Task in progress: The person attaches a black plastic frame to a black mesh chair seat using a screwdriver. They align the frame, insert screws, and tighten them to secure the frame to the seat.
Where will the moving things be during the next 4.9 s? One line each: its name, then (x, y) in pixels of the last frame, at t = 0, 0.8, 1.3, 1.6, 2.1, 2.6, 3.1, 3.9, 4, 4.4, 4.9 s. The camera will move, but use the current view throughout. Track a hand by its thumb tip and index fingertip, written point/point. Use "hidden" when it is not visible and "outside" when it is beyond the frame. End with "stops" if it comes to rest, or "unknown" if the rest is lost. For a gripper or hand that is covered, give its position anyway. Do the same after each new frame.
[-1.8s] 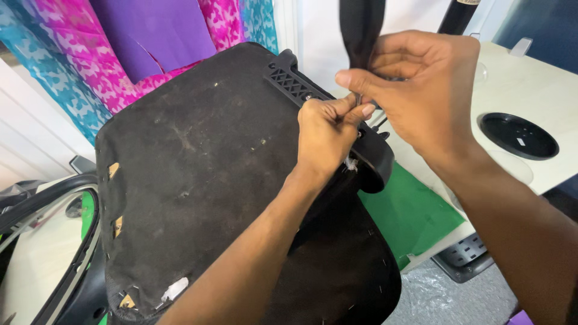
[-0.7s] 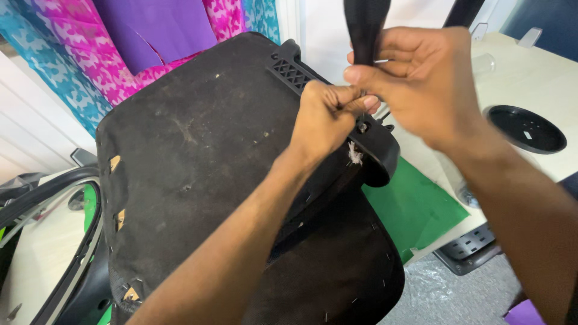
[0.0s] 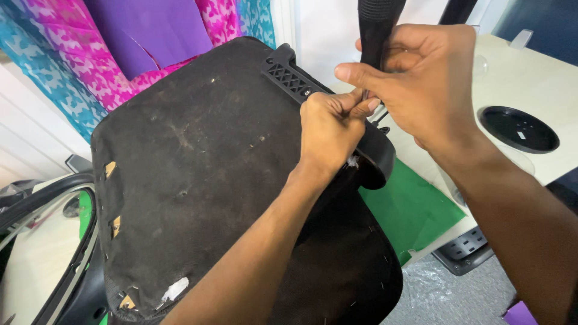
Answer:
black-handled screwdriver: (373, 47) (378, 49) (389, 52) (333, 44) (363, 45) (375, 42) (380, 43) (378, 41) (377, 42) (379, 44) (360, 44)
left hand: (372, 102)/(370, 103) (380, 103)/(377, 117) (388, 106)/(388, 111) (366, 99)/(362, 111) (373, 99)/(376, 108) (377, 104)/(377, 105) (376, 101)/(375, 107) (383, 98)/(379, 108) (380, 101)/(382, 102) (379, 108)/(386, 99) (372, 105)/(362, 123)
right hand: (345, 65)/(357, 49) (348, 68)/(361, 43) (382, 76)/(367, 49) (348, 78)/(370, 48) (357, 71)/(352, 53) (348, 71)/(362, 52) (362, 58)/(368, 35) (362, 66)/(394, 55) (349, 63)/(400, 61) (339, 72)/(368, 61) (345, 72)/(349, 56)

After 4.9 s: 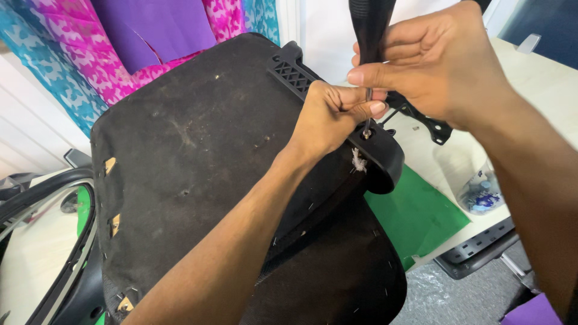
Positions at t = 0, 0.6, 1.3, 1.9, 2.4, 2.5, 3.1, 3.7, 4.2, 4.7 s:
black-handled screwdriver: (370, 43) (371, 44) (387, 48) (380, 54) (394, 50) (397, 60) (398, 56) (413, 50) (397, 50) (361, 55)
left hand: (380, 106)/(369, 124) (380, 98)/(375, 106) (373, 104)/(376, 105) (378, 110)/(379, 114) (380, 113)/(376, 117) (378, 115)/(373, 122) (372, 120)/(371, 130) (382, 117)/(386, 121) (383, 119)/(384, 116) (380, 114)/(368, 126)
right hand: (356, 72)/(360, 56) (348, 70)/(353, 50) (356, 71)/(364, 66) (373, 78)/(357, 59) (336, 84)/(372, 81) (334, 72)/(375, 92) (342, 79)/(371, 100) (353, 59)/(401, 85) (352, 71)/(367, 82) (353, 87)/(348, 68)

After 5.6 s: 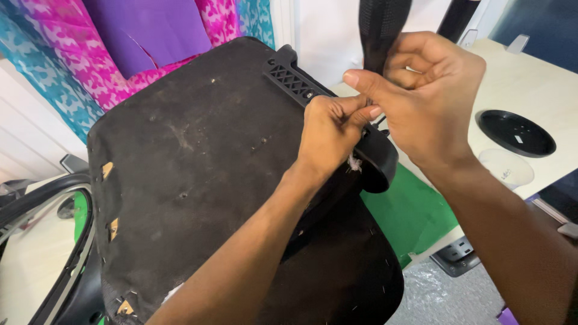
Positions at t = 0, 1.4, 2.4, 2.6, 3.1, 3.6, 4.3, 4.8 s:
black-handled screwdriver: (377, 52) (369, 56) (357, 62) (343, 56) (342, 66) (355, 55) (380, 53) (361, 48)
left hand: (377, 109)/(374, 113) (373, 110)/(371, 103) (359, 127)/(359, 137) (370, 117)/(373, 117) (369, 119)/(376, 116) (376, 113)/(373, 115) (380, 110)/(384, 111) (374, 112)/(376, 103)
right hand: (363, 83)/(376, 61) (356, 76)/(360, 58) (323, 90)/(355, 75) (342, 91)/(332, 65) (333, 100)/(348, 70) (341, 83)/(354, 61) (348, 75)/(378, 69) (358, 70)/(347, 39)

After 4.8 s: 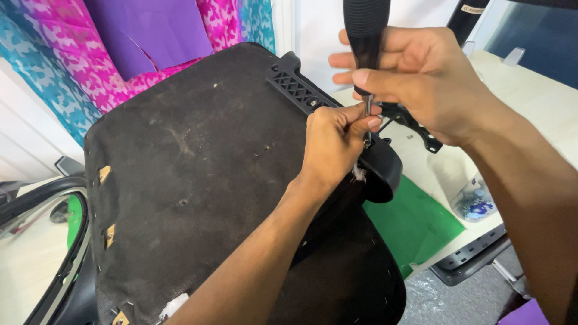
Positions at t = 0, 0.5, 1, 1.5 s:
black-handled screwdriver: (366, 54) (386, 56) (366, 67) (375, 56)
left hand: (377, 118)/(379, 108) (375, 120)/(380, 109) (375, 124)/(373, 122) (375, 125)/(381, 116)
right hand: (364, 77)/(352, 45) (348, 82)/(363, 68) (353, 101)/(337, 67) (337, 90)/(367, 83)

